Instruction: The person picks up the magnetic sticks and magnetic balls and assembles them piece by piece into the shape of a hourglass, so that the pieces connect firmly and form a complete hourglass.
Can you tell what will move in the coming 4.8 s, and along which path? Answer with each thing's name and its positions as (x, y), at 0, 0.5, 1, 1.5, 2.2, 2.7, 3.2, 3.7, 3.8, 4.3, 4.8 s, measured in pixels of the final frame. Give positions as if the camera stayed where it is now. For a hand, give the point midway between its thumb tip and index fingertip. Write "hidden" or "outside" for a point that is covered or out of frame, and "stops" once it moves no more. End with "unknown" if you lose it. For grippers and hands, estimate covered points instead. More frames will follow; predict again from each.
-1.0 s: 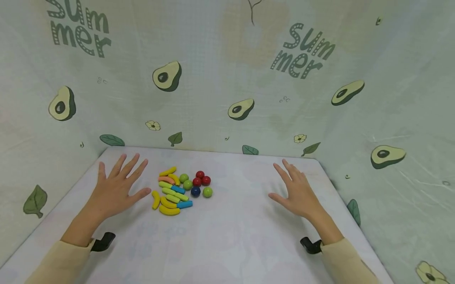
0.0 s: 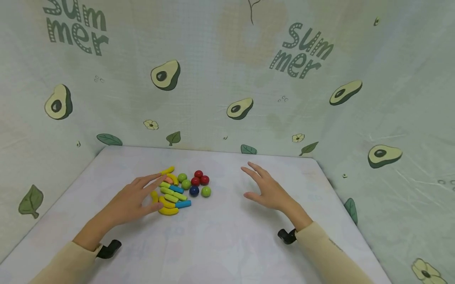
green magnetic ball: (205, 192) (205, 192) (205, 192) (205, 192) (206, 192) (210, 193) (225, 195) (240, 202) (241, 203) stops
left hand: (162, 194) (169, 204) (169, 213) (167, 218) (170, 218) (171, 218) stops
right hand: (244, 183) (229, 187) (218, 190) (209, 194) (205, 197) (208, 197) (225, 198) (238, 205) (240, 206) (244, 208) (243, 208)

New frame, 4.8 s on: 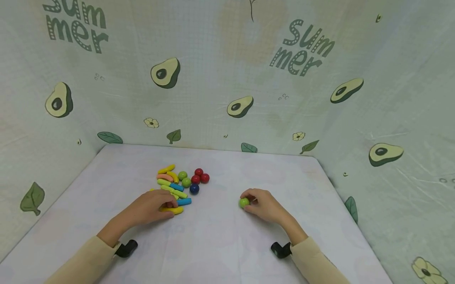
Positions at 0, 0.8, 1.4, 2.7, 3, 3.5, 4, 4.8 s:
curved yellow magnetic stick: (173, 210) (176, 208) (196, 203) (216, 212) (223, 209) (231, 206) (233, 206) (236, 214)
left hand: (174, 216) (175, 212) (195, 206) (217, 216) (224, 213) (233, 209) (234, 210) (235, 219)

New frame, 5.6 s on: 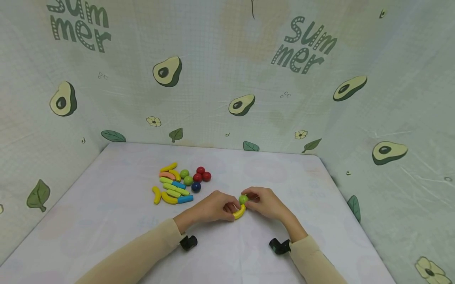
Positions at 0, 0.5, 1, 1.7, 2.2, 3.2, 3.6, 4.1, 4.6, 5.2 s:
curved yellow magnetic stick: (157, 195) (157, 195) (157, 195) (157, 195) (157, 195) (154, 191) (168, 185) (196, 183) (215, 187) (228, 189)
left hand: (238, 218) (236, 219) (208, 200) (162, 194) (157, 196) (151, 194) (167, 187) (195, 186) (215, 189) (228, 191)

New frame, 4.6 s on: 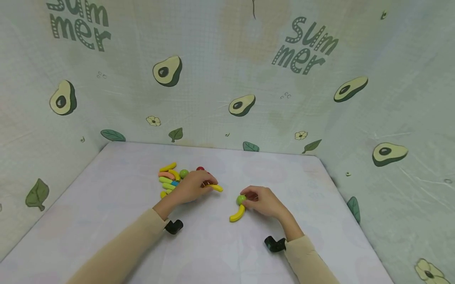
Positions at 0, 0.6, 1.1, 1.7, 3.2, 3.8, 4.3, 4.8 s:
green magnetic ball: (241, 200) (242, 200) (241, 200) (243, 200) (249, 206) stops
curved yellow magnetic stick: (215, 187) (227, 189) (232, 191) (235, 191) (240, 194) stops
dark blue magnetic ball: (195, 187) (195, 187) (195, 187) (195, 187) hidden (196, 187) (204, 187) (220, 192)
left hand: (215, 189) (227, 191) (232, 192) (233, 193) (213, 187) (200, 190) (207, 191) (223, 195)

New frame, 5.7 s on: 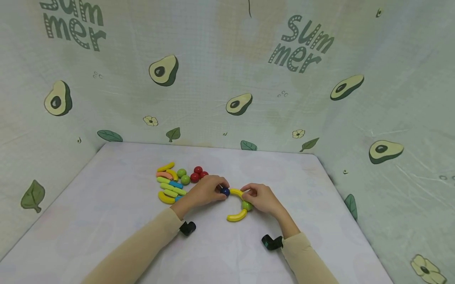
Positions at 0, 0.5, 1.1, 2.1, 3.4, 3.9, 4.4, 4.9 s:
green magnetic ball: (247, 206) (247, 209) (249, 213) stops
curved yellow magnetic stick: (238, 192) (241, 194) (244, 199) (247, 202) stops
dark blue magnetic ball: (225, 192) (229, 192) (233, 193) stops
left hand: (228, 195) (231, 194) (233, 195) (229, 193) (173, 173) (170, 177) stops

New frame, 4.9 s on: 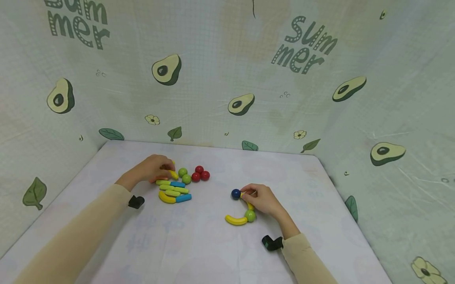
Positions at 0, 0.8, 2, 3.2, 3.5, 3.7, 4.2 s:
green magnetic ball: (250, 215) (251, 215) (251, 215) (248, 225) (249, 227) stops
curved yellow magnetic stick: (249, 202) (249, 202) (249, 202) (254, 212) (256, 214) stops
dark blue magnetic ball: (236, 193) (236, 194) (237, 193) (245, 200) (248, 202) (249, 204) (250, 205)
curved yellow magnetic stick: (173, 174) (197, 179) (224, 192) (235, 192) (238, 192) stops
left hand: (171, 174) (195, 181) (227, 193) (232, 194) (235, 194) (236, 196) (232, 190)

